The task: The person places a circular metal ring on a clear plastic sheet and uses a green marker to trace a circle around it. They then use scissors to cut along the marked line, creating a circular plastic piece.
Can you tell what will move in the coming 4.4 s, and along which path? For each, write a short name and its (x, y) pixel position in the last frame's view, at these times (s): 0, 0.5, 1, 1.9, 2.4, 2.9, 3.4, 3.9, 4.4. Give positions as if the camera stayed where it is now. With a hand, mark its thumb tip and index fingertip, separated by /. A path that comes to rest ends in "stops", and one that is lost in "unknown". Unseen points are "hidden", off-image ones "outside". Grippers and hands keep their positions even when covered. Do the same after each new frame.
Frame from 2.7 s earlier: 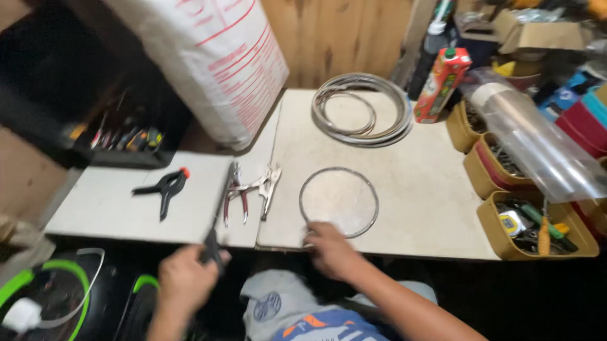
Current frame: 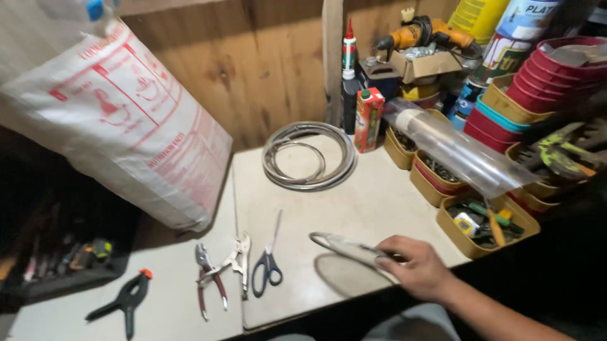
metal ring covered with clear plastic: (356, 250) (357, 243) (317, 293) (287, 255) (267, 257) (269, 259) (279, 307) (346, 259) (391, 237)
right hand: (376, 261)/(374, 252) (390, 218)/(386, 221) (344, 266)/(339, 259) (329, 233)/(323, 226) (315, 258)/(304, 263) (318, 231)/(314, 218) (302, 267)/(296, 261) (378, 256)/(372, 256) (410, 255)/(407, 254)

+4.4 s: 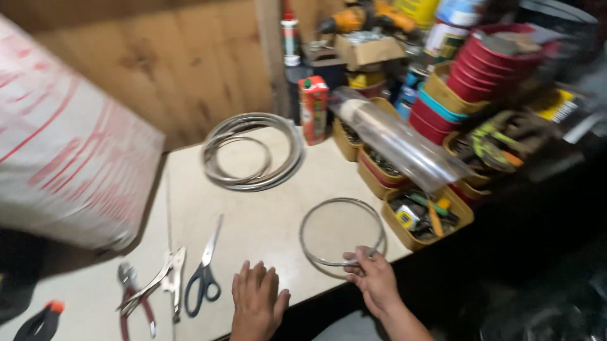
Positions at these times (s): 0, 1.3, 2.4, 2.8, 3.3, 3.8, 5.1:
metal ring covered with clear plastic: (342, 233) (336, 246) (391, 151) stops
curled clear plastic sheet: (396, 139) (470, 36) (323, 186) (292, 245) (295, 245) (304, 242) (288, 252)
left hand: (285, 294)/(274, 272) (332, 273)/(324, 272) (282, 191)/(292, 190) (306, 308)/(264, 258) (260, 300)/(255, 268) (247, 296)/(246, 290) (259, 290)/(229, 253)
right hand: (359, 252)/(357, 251) (566, 40)/(567, 43) (340, 264)/(332, 246) (298, 338)/(281, 308) (314, 259)/(324, 234) (350, 229)/(363, 217) (329, 241)/(348, 220)

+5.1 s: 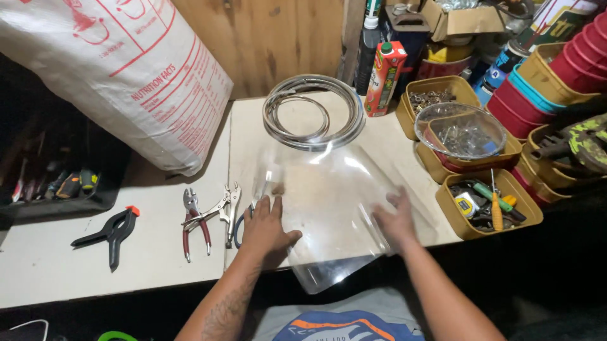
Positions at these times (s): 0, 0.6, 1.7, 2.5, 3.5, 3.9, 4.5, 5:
curled clear plastic sheet: (332, 208) (326, 199) (335, 201) (337, 213) (321, 209) (326, 209) (368, 215) (368, 212)
left hand: (302, 234)/(279, 196) (291, 209)/(264, 188) (282, 210)/(286, 205) (288, 264)/(273, 229) (263, 248)/(253, 227) (252, 243)/(243, 231) (281, 216)/(278, 211) (281, 127)/(272, 142)
right hand: (374, 207)/(395, 192) (418, 192)/(395, 193) (401, 213)/(409, 189) (486, 166)/(474, 152) (408, 196)/(382, 196) (416, 197)/(395, 193) (378, 209)/(374, 205) (378, 213)/(373, 208)

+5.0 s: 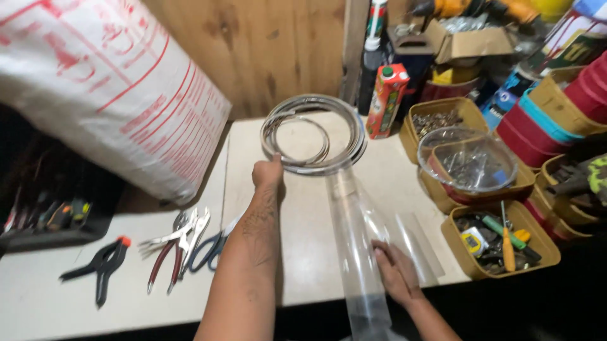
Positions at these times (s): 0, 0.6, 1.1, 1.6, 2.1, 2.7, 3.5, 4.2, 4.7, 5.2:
curled clear plastic sheet: (368, 248) (370, 241) (367, 241) (365, 247) (361, 244) (362, 247) (359, 246) (332, 237) (313, 248) (314, 258)
thin copper-brown metal ring: (298, 140) (296, 127) (289, 104) (237, 67) (244, 113) (314, 104) (318, 133) (310, 195) (305, 235) (305, 231)
small silver metal ring: (302, 139) (303, 126) (299, 115) (284, 118) (280, 115) (321, 125) (316, 136) stops
left hand: (277, 154)/(269, 168) (294, 118)/(292, 127) (302, 96)/(298, 103) (252, 86)/(246, 93) (250, 122)/(246, 126) (308, 123)/(304, 127) (291, 129)/(288, 131) (325, 248)/(327, 256) (270, 254)/(268, 247) (265, 272)/(261, 244)
right hand: (378, 250)/(373, 243) (378, 249)/(373, 242) (376, 250)/(372, 243) (380, 259)/(369, 244) (374, 257)/(368, 246) (375, 259)/(366, 248) (371, 261)/(364, 250) (317, 288)/(319, 257) (394, 230)/(407, 219) (360, 239)/(361, 224)

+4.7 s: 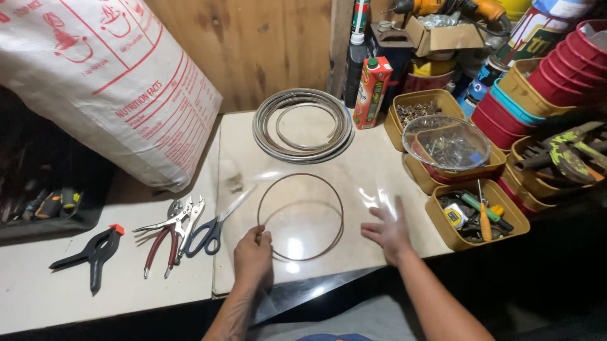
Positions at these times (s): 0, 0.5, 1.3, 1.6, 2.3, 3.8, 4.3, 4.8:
dark-handled scissors: (215, 224) (215, 224) (193, 218) (187, 231) stops
curled clear plastic sheet: (308, 227) (310, 236) (313, 228) (312, 233) (307, 221) (293, 218) (287, 219) (307, 214)
thin copper-brown metal ring: (300, 217) (300, 212) (300, 212) (302, 213) (260, 202) (296, 210) (291, 210) (282, 207)
silver locking pliers: (182, 220) (182, 220) (167, 220) stops
red-handled pliers: (167, 235) (167, 235) (150, 235) stops
left hand: (268, 233)/(266, 229) (264, 250)/(259, 224) (204, 247)/(185, 237) (284, 257)/(285, 238) (274, 233)/(259, 215) (270, 239)/(257, 222) (279, 234)/(248, 212) (259, 230)/(242, 214)
right hand: (384, 207)/(395, 199) (352, 217)/(352, 204) (335, 240)/(331, 227) (325, 252)/(333, 226) (376, 226)/(377, 215) (321, 221)/(327, 206) (316, 233)/(323, 210) (356, 212)/(368, 197)

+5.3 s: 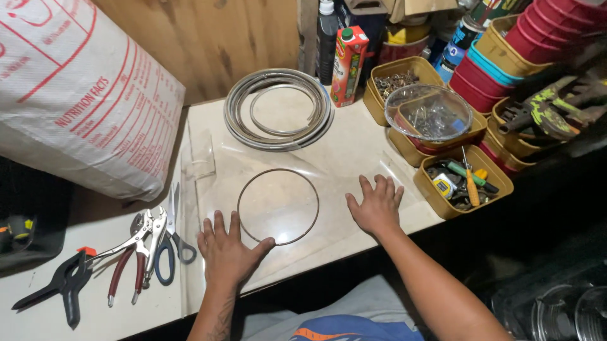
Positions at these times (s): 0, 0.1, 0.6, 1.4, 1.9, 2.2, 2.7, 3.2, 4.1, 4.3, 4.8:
thin copper-brown metal ring: (279, 207) (284, 207) (298, 208) (235, 207) (215, 214) (252, 210) (263, 191) (292, 205) (297, 210) (301, 211) (305, 210)
left hand: (273, 238)/(234, 212) (274, 241)/(240, 213) (267, 241)/(255, 219) (228, 228)/(195, 219) (212, 234)/(176, 230) (255, 227)/(220, 221) (262, 208)/(236, 198) (272, 219)/(258, 206) (267, 216)/(258, 211) stops
right hand: (349, 196)/(363, 177) (349, 196)/(363, 177) (349, 196)/(363, 178) (348, 198)/(362, 180) (355, 206)/(370, 190) (355, 206)/(370, 189) (346, 199)/(346, 186) (339, 203)/(342, 190) (336, 204)/(343, 190) (338, 203)/(343, 190) (343, 199)/(343, 189)

